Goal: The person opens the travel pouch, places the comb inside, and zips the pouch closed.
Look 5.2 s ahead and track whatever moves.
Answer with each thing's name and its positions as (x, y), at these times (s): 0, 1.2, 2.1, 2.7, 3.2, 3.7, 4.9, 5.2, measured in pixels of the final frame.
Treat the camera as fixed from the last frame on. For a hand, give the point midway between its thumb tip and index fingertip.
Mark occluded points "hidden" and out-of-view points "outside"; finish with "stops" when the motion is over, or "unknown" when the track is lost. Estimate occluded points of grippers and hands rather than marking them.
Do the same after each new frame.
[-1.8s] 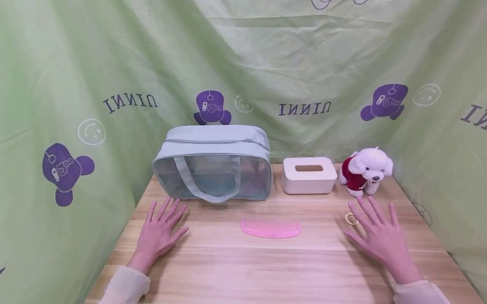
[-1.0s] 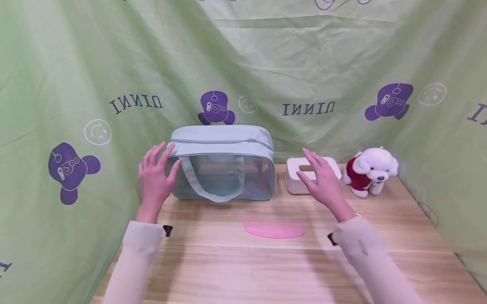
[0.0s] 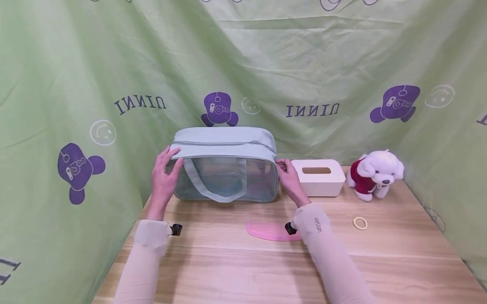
light blue mesh travel pouch: (223, 165) (223, 166) (226, 167) (233, 167) stops
left hand: (180, 154) (180, 156) (182, 156) (190, 157) stops
right hand: (276, 164) (277, 167) (280, 152) (277, 144) (270, 139) (257, 138) (222, 139) (215, 139)

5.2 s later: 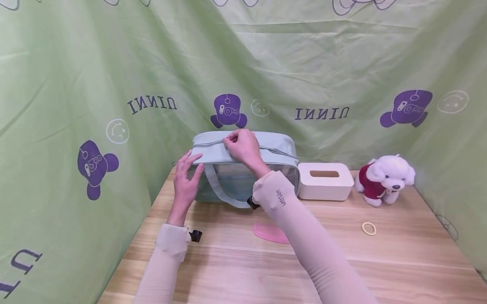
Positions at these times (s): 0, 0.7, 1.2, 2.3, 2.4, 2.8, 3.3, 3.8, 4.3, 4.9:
left hand: (201, 160) (201, 160) (200, 160) (212, 141) (213, 144) (215, 152) (214, 153) (213, 152) (211, 147) (196, 143)
right hand: (225, 140) (214, 145) (233, 142) (254, 149) (254, 150) (253, 152) (254, 153) (255, 153) (257, 150) (257, 147)

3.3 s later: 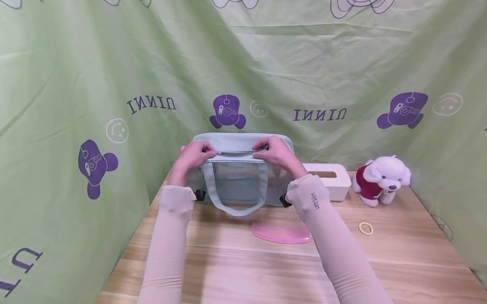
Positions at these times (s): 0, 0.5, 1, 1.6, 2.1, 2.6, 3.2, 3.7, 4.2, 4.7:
left hand: (214, 153) (212, 152) (210, 147) (195, 143) (185, 144) (186, 145) (191, 145) (209, 145) stops
right hand: (253, 153) (254, 153) (256, 150) (256, 148) (256, 147) (256, 147) (256, 146) (260, 145) (268, 146) (304, 166)

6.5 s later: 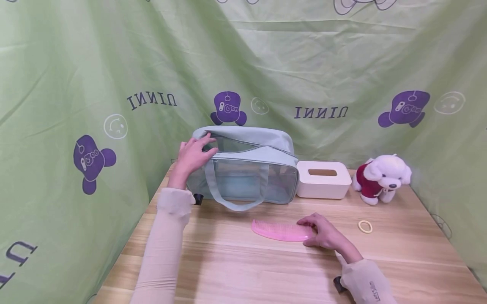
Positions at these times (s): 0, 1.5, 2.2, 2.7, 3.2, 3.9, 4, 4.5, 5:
pink comb: (282, 232) (285, 233) (288, 230) (291, 230) (300, 220) (308, 197) (309, 194) (312, 177) (303, 153)
right hand: (301, 236) (305, 236) (309, 231) (311, 230) (325, 222) (336, 202) (336, 199) (338, 183) (326, 159)

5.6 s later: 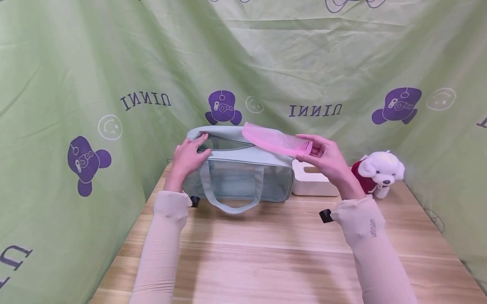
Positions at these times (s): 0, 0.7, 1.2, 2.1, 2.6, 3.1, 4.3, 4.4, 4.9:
pink comb: (277, 142) (259, 139) (253, 136) (256, 142) (261, 143) (264, 143) (254, 189) stops
right hand: (298, 146) (278, 138) (272, 134) (274, 136) (272, 138) (268, 138) (267, 143) (268, 143) (280, 151)

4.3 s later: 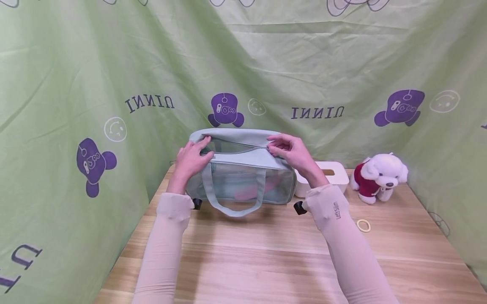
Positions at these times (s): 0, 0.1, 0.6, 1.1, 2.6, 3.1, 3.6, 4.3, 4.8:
left hand: (211, 144) (211, 144) (211, 143) (210, 142) (187, 147) (189, 150) (189, 150) (188, 146) (189, 142)
right hand: (269, 145) (270, 145) (281, 153) (288, 164) (289, 163) (289, 164) (289, 164) (284, 161) (283, 160)

